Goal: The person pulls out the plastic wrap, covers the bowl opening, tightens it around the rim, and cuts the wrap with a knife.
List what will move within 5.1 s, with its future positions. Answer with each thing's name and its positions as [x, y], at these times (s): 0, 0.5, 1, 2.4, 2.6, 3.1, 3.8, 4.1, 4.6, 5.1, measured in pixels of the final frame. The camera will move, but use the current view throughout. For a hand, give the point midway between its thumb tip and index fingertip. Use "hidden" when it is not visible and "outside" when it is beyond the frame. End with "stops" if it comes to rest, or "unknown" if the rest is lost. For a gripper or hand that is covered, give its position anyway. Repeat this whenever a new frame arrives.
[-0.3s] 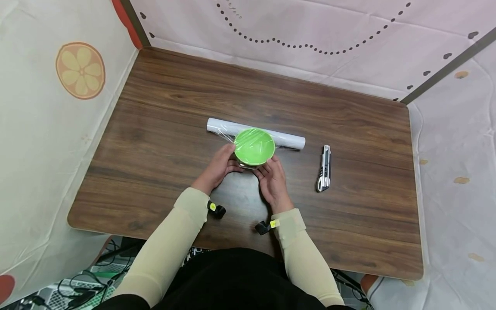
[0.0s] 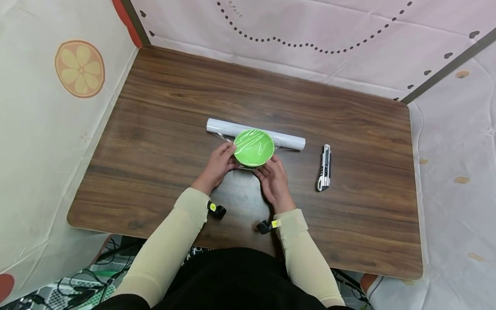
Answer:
right hand: [256, 156] [257, 157] [258, 157] [258, 164] [263, 162] [280, 135] [246, 128] [244, 129] stops

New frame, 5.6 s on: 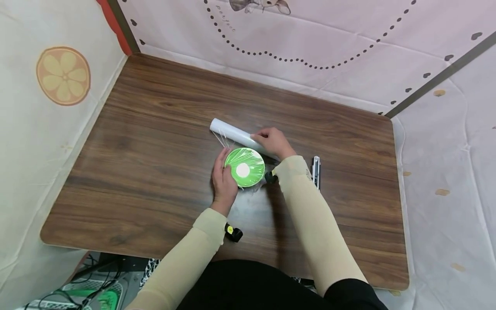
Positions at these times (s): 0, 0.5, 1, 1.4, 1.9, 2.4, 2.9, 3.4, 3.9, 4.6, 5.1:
green bowl: [245, 167] [243, 167] [241, 166] [238, 165] [236, 164] [237, 161] stops
white roll of plastic wrap: [253, 143] [256, 142] [260, 143] [265, 148] [270, 153] [275, 159] [278, 163] stops
left hand: [218, 156] [217, 155] [218, 151] [219, 148] [222, 146] [226, 143] [230, 142] [231, 142] [230, 142] [229, 139] [218, 133]
right hand: [242, 137] [245, 138] [251, 140] [255, 146] [260, 150] [266, 155] [269, 158] [272, 158] [273, 156] [276, 155] [301, 161]

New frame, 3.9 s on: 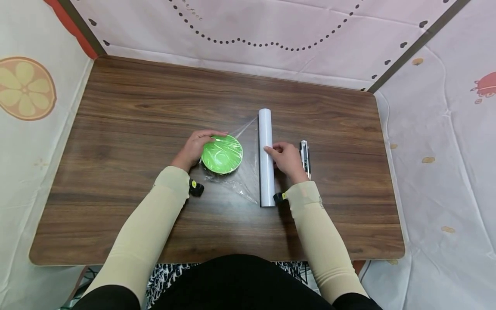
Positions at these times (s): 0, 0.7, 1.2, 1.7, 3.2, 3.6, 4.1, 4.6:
black and silver utility knife: [306, 161] [306, 161] [306, 161] [305, 165] [297, 166] [299, 168] [297, 171] [295, 175]
left hand: [211, 138] [210, 135] [198, 131] [200, 132] [201, 143] stops
right hand: [258, 148] [261, 146] [286, 149] [299, 159] [285, 163] [286, 164] stops

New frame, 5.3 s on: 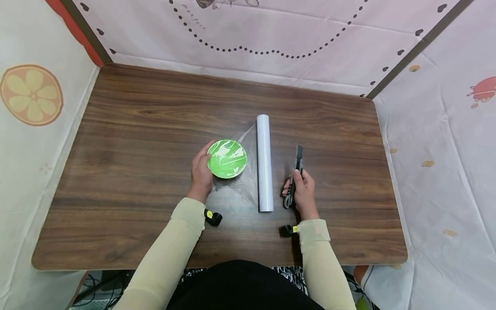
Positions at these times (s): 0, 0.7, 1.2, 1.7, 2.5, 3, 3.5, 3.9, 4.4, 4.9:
black and silver utility knife: [295, 180] [291, 161] [279, 146] [274, 137] [265, 128] [263, 124] [260, 124] [259, 124] [257, 125] [256, 129]
left hand: [203, 147] [202, 145] [202, 130] [224, 117] [240, 130] stops
right hand: [282, 173] [279, 151] [266, 135] [260, 127] [254, 126] [253, 129] [253, 132] [254, 132] [253, 134] [253, 136]

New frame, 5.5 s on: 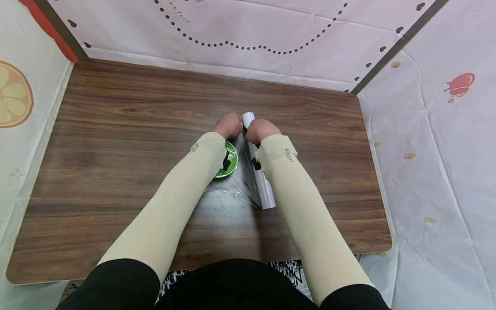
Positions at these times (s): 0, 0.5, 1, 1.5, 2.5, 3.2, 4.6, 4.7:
black and silver utility knife: [245, 131] [246, 133] [247, 136] [249, 143] [254, 156] [258, 171] [269, 210] [270, 213]
right hand: [243, 138] [244, 139] [246, 144] [249, 149] [253, 164] [254, 179] [265, 216] [267, 219]

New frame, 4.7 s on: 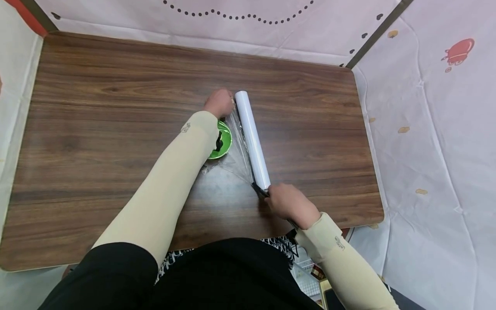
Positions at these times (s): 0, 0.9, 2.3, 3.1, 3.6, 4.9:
black and silver utility knife: [263, 195] [269, 204] [272, 205] [286, 167] [288, 156] [291, 158]
left hand: [219, 106] [222, 101] [224, 86] [218, 86] [208, 101] [192, 121]
right hand: [260, 200] [263, 208] [262, 209] [270, 170] [271, 154] [279, 147]

